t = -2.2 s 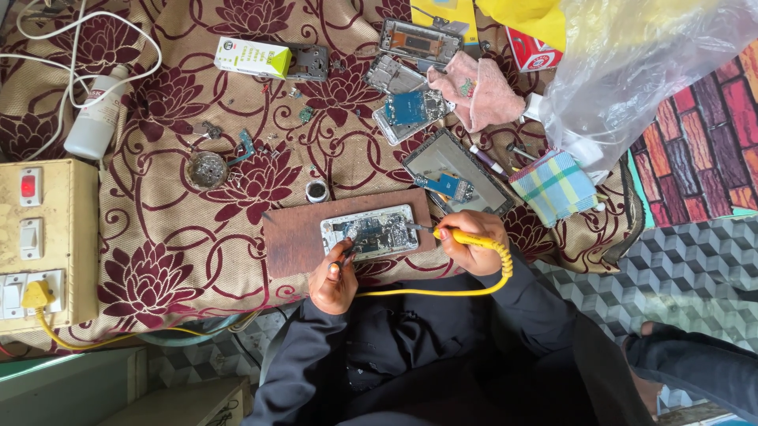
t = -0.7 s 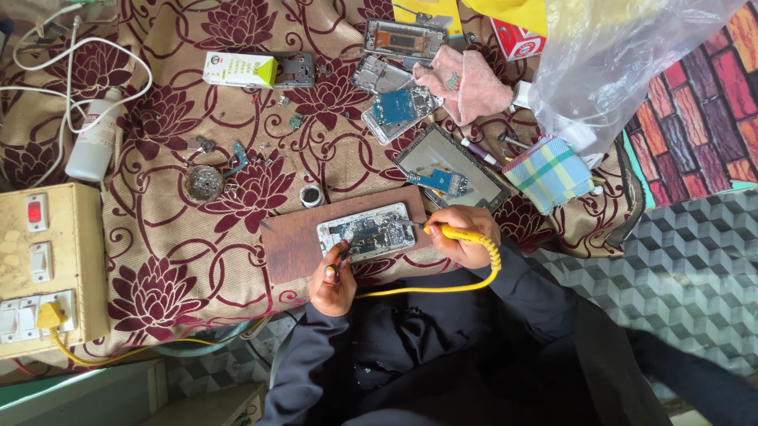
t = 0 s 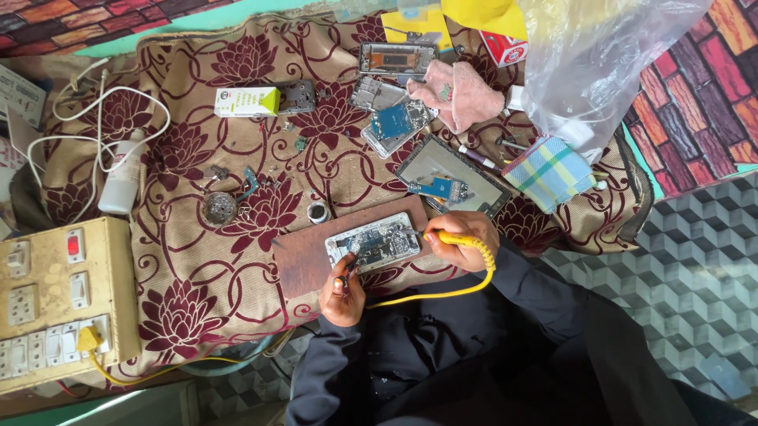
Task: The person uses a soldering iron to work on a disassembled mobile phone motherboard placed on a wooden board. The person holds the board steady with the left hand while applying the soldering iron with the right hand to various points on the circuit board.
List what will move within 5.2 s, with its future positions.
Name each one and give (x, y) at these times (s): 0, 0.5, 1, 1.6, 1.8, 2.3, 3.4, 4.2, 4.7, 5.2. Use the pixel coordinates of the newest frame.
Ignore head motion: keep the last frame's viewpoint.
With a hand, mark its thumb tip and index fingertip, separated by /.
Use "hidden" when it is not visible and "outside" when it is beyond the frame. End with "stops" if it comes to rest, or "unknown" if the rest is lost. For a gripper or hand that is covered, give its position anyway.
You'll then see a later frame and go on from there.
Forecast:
yellow soldering iron: (448, 238) (446, 238) (447, 234) (458, 234) (459, 234) (476, 233) (476, 262) (461, 246) stops
metal tweezers: (346, 276) (344, 281) (338, 275) (330, 265) (330, 265) (331, 269) (337, 284) (327, 264) (322, 264) (330, 265)
left hand: (354, 268)/(334, 279) (350, 270)/(334, 280) (343, 263)/(323, 265) (335, 254)/(332, 248) (333, 253)/(330, 248) (338, 254)/(314, 266) (341, 273)/(323, 292) (336, 253)/(312, 252) stops
right hand: (427, 238)/(432, 230) (427, 237)/(433, 230) (428, 232)/(434, 229) (438, 228)/(440, 225) (438, 228)/(441, 225) (457, 226)/(458, 222) (461, 252)/(461, 247) (444, 238)/(446, 234) stops

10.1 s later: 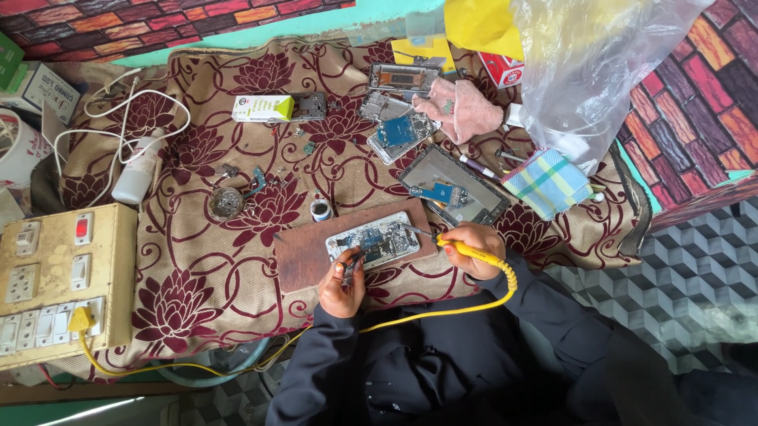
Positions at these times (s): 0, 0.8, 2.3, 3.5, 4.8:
yellow soldering iron: (462, 247) (463, 250) (444, 216) stops
right hand: (444, 245)/(448, 236) (444, 248)/(447, 238) (425, 216)/(432, 210) stops

